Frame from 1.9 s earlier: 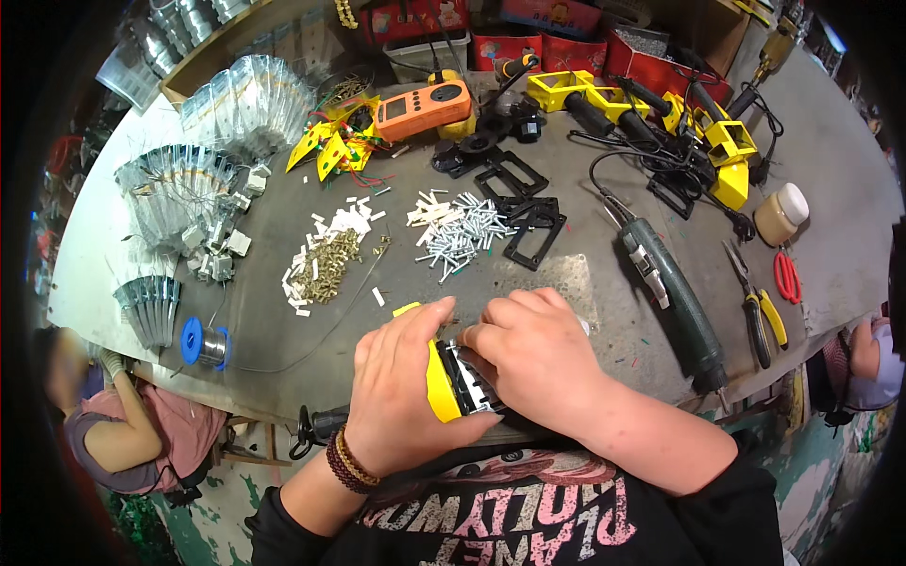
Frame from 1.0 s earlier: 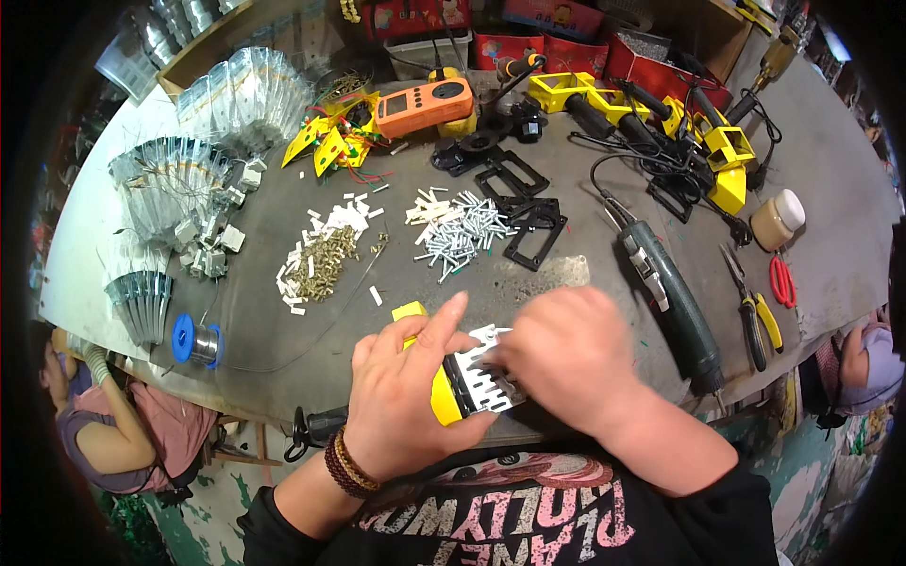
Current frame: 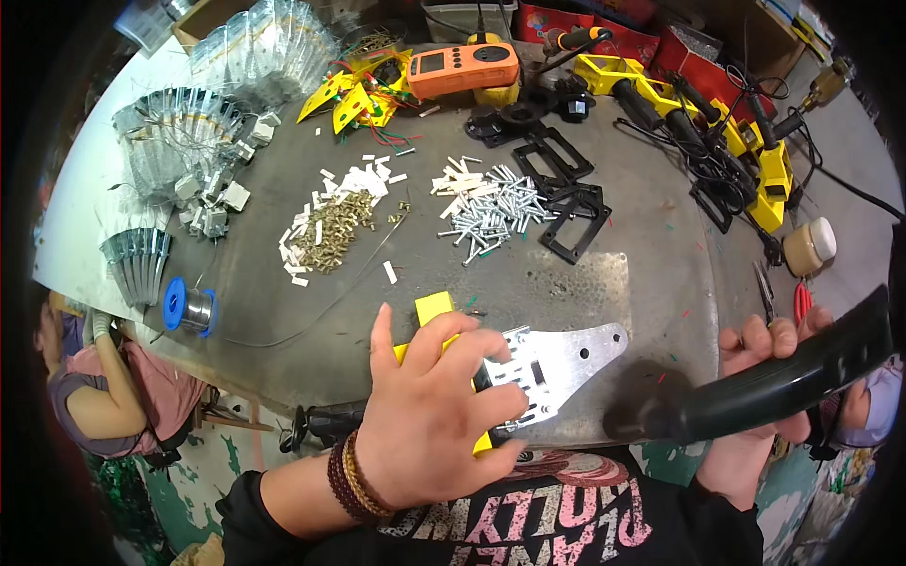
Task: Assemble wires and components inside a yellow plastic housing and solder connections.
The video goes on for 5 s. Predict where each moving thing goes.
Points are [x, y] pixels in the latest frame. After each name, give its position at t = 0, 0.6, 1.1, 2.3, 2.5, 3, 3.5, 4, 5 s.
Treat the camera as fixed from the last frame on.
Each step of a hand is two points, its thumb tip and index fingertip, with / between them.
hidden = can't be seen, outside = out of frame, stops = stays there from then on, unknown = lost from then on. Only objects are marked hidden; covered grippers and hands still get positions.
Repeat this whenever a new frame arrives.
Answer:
dark green electric screwdriver: [772, 389] [775, 355] [762, 367] [667, 383] [666, 383] [662, 386] [679, 395] [691, 340] [669, 326]
left hand: [505, 443]/[499, 421] [499, 435]/[494, 420] [486, 437]/[481, 423] [500, 437]/[510, 392] [501, 438]/[509, 391] [503, 438]/[509, 388] [504, 439]/[512, 388] [506, 441]/[493, 340] [508, 435]/[499, 326]
right hand: [784, 447]/[816, 292] [808, 353]/[777, 271] [842, 341]/[793, 293] [731, 356]/[709, 328] [729, 359]/[708, 326] [729, 362]/[705, 325] [746, 398]/[727, 329] [772, 326]/[743, 282] [748, 313]/[723, 269]

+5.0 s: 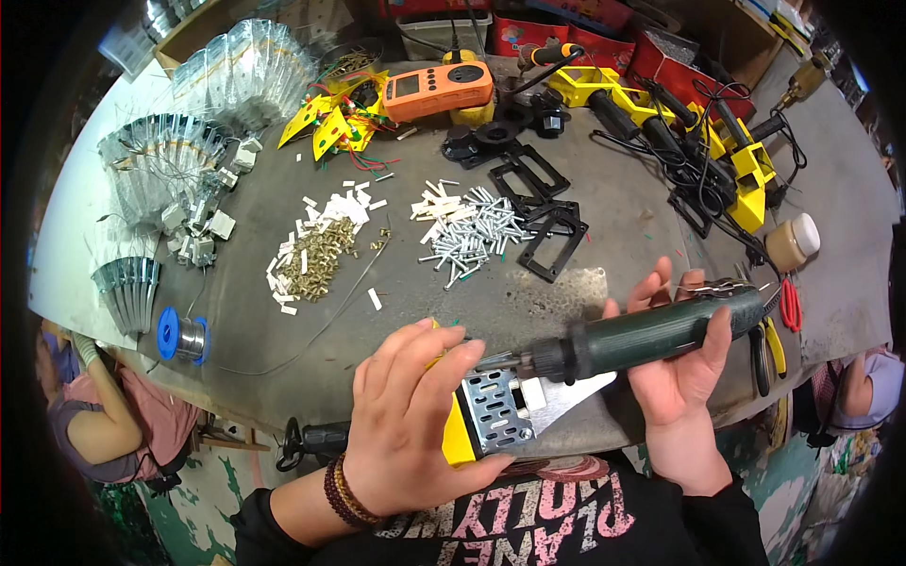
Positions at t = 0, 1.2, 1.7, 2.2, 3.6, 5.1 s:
yellow housing with metal plate and black handle: [437, 413] [425, 420] [427, 426] [428, 426] [429, 420] [417, 421]
dark green electric screwdriver: [648, 337] [670, 360] [669, 352] [657, 339] [645, 333] [813, 385]
left hand: [497, 449]/[479, 349] [461, 358]/[461, 351] [462, 377]/[468, 369] [459, 385]/[462, 371] [433, 364]/[467, 328] [369, 464]/[364, 430]
right hand: [728, 318]/[701, 276] [741, 347]/[713, 296] [743, 339]/[713, 292] [741, 321]/[710, 284] [714, 312]/[689, 281] [885, 376]/[867, 320]

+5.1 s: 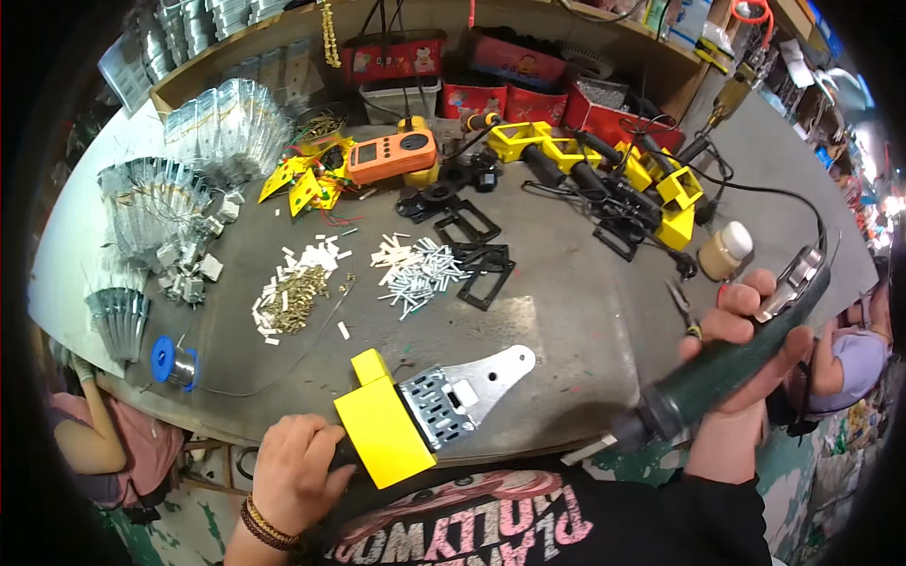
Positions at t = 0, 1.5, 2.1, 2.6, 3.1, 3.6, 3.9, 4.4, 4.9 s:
yellow housing with metal plate and black handle: [384, 432] [384, 416] [387, 416] [390, 419] [396, 421] [397, 423] [396, 423] [394, 421] [370, 453]
dark green electric screwdriver: [726, 361] [584, 379] [584, 381] [589, 341] [576, 338] [578, 338] [574, 338] [561, 334] [671, 316]
left hand: [344, 471]/[340, 437] [351, 447]/[340, 415] [350, 445]/[340, 418] [354, 444]/[342, 417] [367, 451]/[347, 417] [364, 453]/[348, 418] [363, 452]/[349, 417] [362, 450]/[345, 421] [343, 482]/[323, 456]
right hand: [813, 337]/[770, 293] [646, 349]/[609, 330] [644, 367]/[609, 338] [648, 313]/[619, 291] [632, 305]/[604, 291] [635, 305]/[604, 291] [630, 302]/[600, 289] [608, 299]/[584, 289] [732, 274]/[680, 256]

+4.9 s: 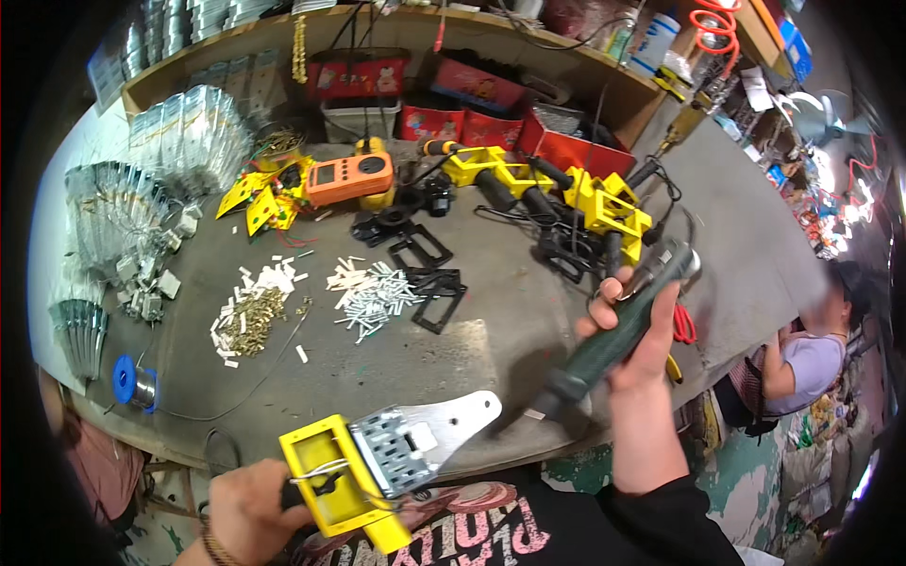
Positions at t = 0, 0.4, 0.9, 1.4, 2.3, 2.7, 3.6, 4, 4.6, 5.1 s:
yellow housing with metal plate and black handle: [335, 475] [139, 243] [326, 420] [349, 420] [349, 420] [349, 420] [389, 425] [378, 417] stops
left hand: [312, 505]/[290, 480] [169, 470]/[207, 426] [406, 431]/[413, 409] [302, 466]/[298, 447] [265, 301]/[250, 277] [256, 211]/[261, 197] [299, 450]/[280, 423] [330, 464]/[303, 437] [326, 464]/[313, 451] [319, 448]/[307, 446]
right hand: [677, 291]/[626, 276] [493, 448]/[479, 343] [552, 362]/[539, 340] [578, 250]/[563, 239] [626, 260]/[621, 231] [631, 252]/[633, 219] [499, 403]/[472, 402] [343, 472]/[322, 458] [337, 457]/[335, 445] [352, 444]/[361, 437]

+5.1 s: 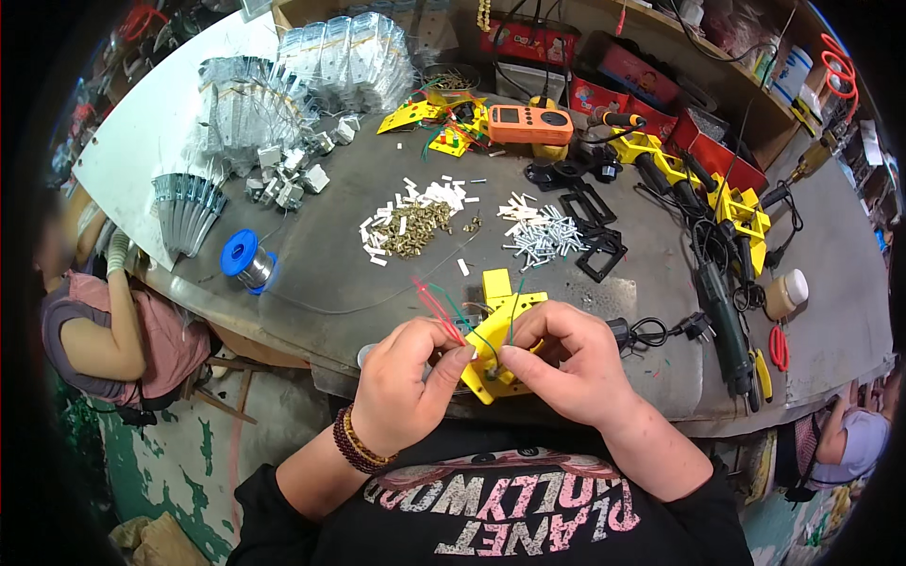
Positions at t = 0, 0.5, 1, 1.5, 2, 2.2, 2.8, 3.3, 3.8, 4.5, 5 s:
yellow cover plate with red and green wires: [498, 331] [510, 330] [510, 333] [501, 398] [361, 340] [374, 303] [452, 286] [456, 324] [457, 332] [449, 325] [445, 322]
left hand: [467, 355]/[456, 350] [474, 377]/[470, 365] [476, 381]/[467, 371] [471, 410]/[465, 399] [283, 286]/[291, 289] [399, 340]/[403, 343] [476, 327]/[472, 325] [510, 368]/[513, 361] [517, 358]/[521, 349] [518, 373]/[517, 366] [517, 369]/[518, 360]
right hand: [504, 358]/[515, 354] [502, 376]/[503, 363] [496, 387]/[497, 372] [474, 395]/[477, 380] [525, 352]/[532, 336] [530, 355]/[528, 343] [547, 374]/[548, 366] [552, 371]/[559, 360] [554, 372]/[570, 365] [556, 369]/[553, 353] [555, 375]/[557, 364]

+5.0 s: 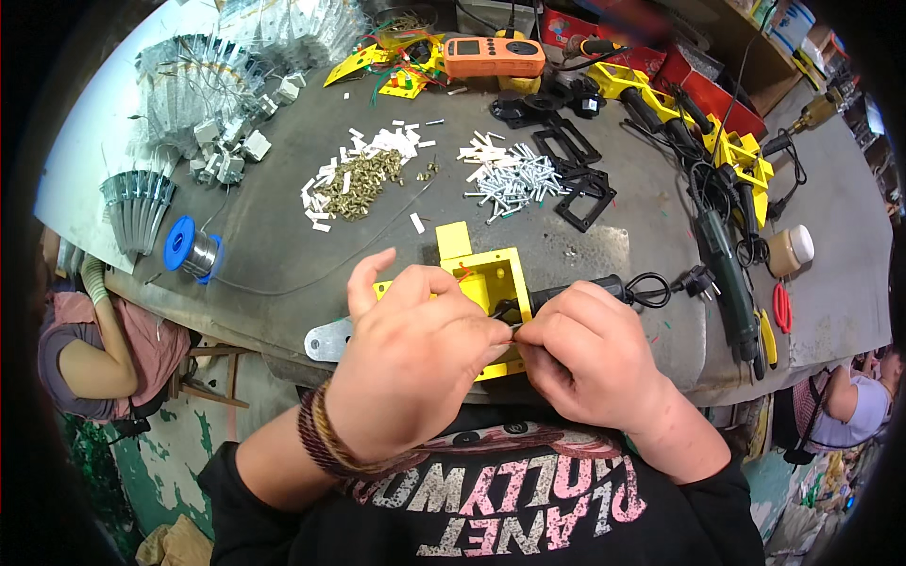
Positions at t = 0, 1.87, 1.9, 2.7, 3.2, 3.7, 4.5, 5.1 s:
yellow cover plate with red and green wires: [392, 294] [383, 297] [383, 297] [396, 290] [380, 294] [392, 288] [412, 277] [411, 276]
small white sleeve: [426, 143] [426, 143] [426, 143] [426, 143] [426, 143] [426, 143] [424, 142] [521, 309]
right hand: [534, 349]/[534, 339] [530, 336]/[531, 327] [529, 336]/[531, 326] [525, 334]/[530, 323] [525, 345]/[531, 336] [520, 339]/[525, 318] [440, 139]/[447, 134] [543, 321]/[534, 302]

